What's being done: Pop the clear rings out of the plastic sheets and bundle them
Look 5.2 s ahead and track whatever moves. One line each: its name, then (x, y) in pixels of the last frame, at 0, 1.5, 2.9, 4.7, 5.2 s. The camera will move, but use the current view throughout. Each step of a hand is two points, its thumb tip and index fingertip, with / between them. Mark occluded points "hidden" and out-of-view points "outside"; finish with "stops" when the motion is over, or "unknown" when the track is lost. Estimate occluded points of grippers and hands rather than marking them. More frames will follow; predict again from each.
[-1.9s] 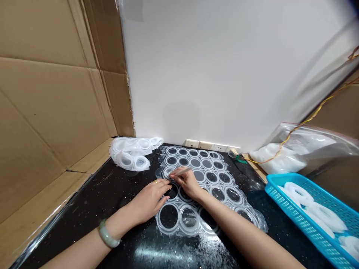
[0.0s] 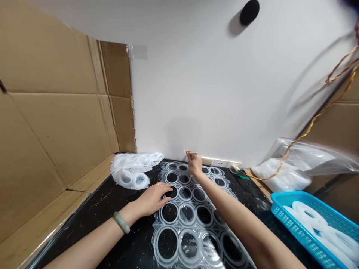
slim metal tweezers: (191, 153) (177, 166) (214, 198) (213, 221) (211, 234)
stack of clear plastic discs: (183, 156) (172, 166) (192, 204) (86, 235) (78, 232)
left hand: (170, 198)/(175, 190) (169, 179)/(175, 175) (177, 160)/(172, 160) (91, 227)/(89, 227) (133, 237)/(138, 229)
right hand: (186, 152)/(183, 154) (176, 164)/(174, 164) (201, 197)/(195, 201) (198, 240)/(196, 241) (197, 253)/(196, 260)

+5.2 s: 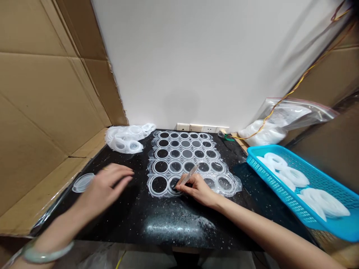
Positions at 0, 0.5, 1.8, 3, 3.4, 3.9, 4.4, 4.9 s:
slim metal tweezers: (189, 176) (190, 178) (185, 160) (186, 146) (185, 148) (186, 147) (179, 152) (188, 130)
stack of clear plastic discs: hidden hidden (175, 167) (176, 151) (174, 153) (174, 153) (173, 152) (182, 137)
left hand: (127, 180)/(131, 176) (171, 214)/(181, 206) (171, 192)/(178, 183) (171, 186)/(178, 178) (173, 172)/(178, 164) stops
right hand: (177, 186)/(177, 192) (178, 187)/(176, 192) (175, 166)/(174, 169) (179, 143)/(178, 146) (174, 152)/(174, 155) (175, 152)/(174, 155) (173, 155)/(172, 158) (183, 130)/(181, 132)

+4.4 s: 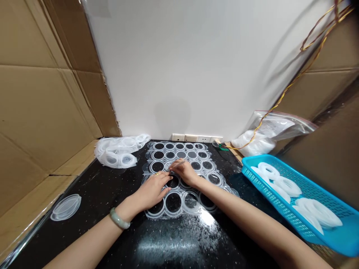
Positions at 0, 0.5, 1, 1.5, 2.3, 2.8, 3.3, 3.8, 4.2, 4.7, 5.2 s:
slim metal tweezers: (176, 165) (184, 141) (180, 148) (179, 149) (175, 140) (176, 140) (173, 142) (197, 139) (208, 167) (203, 187) (203, 187)
stack of clear plastic discs: (169, 166) (178, 149) (170, 154) (171, 154) (169, 145) (169, 146) (169, 145) (184, 145) (153, 176) (117, 188) (74, 203)
left hand: (171, 188)/(175, 179) (169, 188)/(174, 180) (169, 170)/(173, 164) (170, 170)/(173, 164) (168, 157)/(171, 154) (167, 158)/(170, 153) (166, 157)/(170, 153) (172, 154)/(173, 148) (157, 176)/(153, 173) unknown
right hand: (170, 169)/(168, 172) (179, 142)/(177, 144) (170, 153)/(169, 156) (169, 154)/(169, 157) (168, 143)/(169, 146) (169, 144)/(168, 147) (169, 145)/(167, 147) (189, 138)/(186, 142) (197, 172)/(193, 174) (195, 204)/(195, 202) (195, 204)/(195, 203)

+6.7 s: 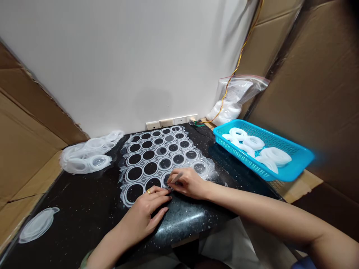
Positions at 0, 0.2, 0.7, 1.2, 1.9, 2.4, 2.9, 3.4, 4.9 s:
slim metal tweezers: (176, 179) (176, 180) (174, 143) (173, 153) (168, 167) (167, 143) (168, 143) (164, 145) (162, 122)
stack of clear plastic discs: (168, 180) (169, 181) (162, 153) (163, 163) (163, 164) (159, 150) (159, 151) (160, 145) (158, 125)
left hand: (165, 208)/(173, 201) (165, 210)/(174, 202) (165, 203)/(173, 198) (163, 185)/(171, 179) (163, 187)/(169, 179) (161, 175)/(166, 171) (158, 167)/(163, 162) (157, 168)/(163, 163) (156, 152)/(159, 149)
right hand: (170, 185)/(170, 187) (170, 180)/(170, 182) (167, 151)/(166, 152) (163, 164)/(164, 166) (165, 162)/(164, 164) (160, 148)/(160, 150) (159, 152)/(159, 153) (162, 145)/(162, 148) (159, 121)/(157, 124)

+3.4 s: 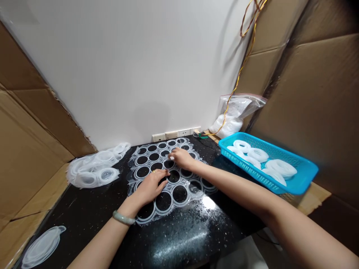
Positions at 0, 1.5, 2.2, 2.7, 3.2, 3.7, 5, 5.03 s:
slim metal tweezers: (172, 157) (169, 134) (167, 139) (167, 138) (166, 141) (168, 138) (164, 145) (164, 145)
stack of clear plastic discs: (168, 157) (165, 137) (161, 146) stops
left hand: (167, 180)/(172, 175) (164, 164)/(168, 161) (162, 157)/(165, 152) stops
right hand: (171, 157)/(170, 160) (166, 134)/(164, 136) (161, 145)/(161, 146) stops

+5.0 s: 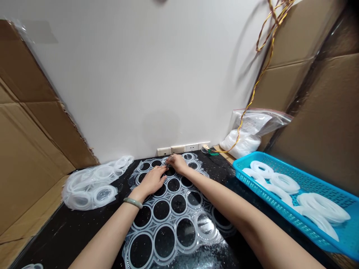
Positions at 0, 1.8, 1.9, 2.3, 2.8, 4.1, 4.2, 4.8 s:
slim metal tweezers: (169, 161) (214, 201) (214, 201) (214, 204) (214, 205) (210, 178) (207, 180) (204, 186)
stack of clear plastic discs: (166, 161) (50, 250) stops
clear plastic discs: hidden (211, 228) (211, 228) (211, 228) (210, 225) (202, 181) (196, 197) (195, 200)
right hand: (166, 161)/(166, 163) (212, 229)/(211, 223) (212, 231)/(211, 225) (211, 233)/(211, 227) (210, 232)/(210, 227) (206, 180)/(203, 180) (199, 190)/(197, 190) (195, 201)/(196, 203)

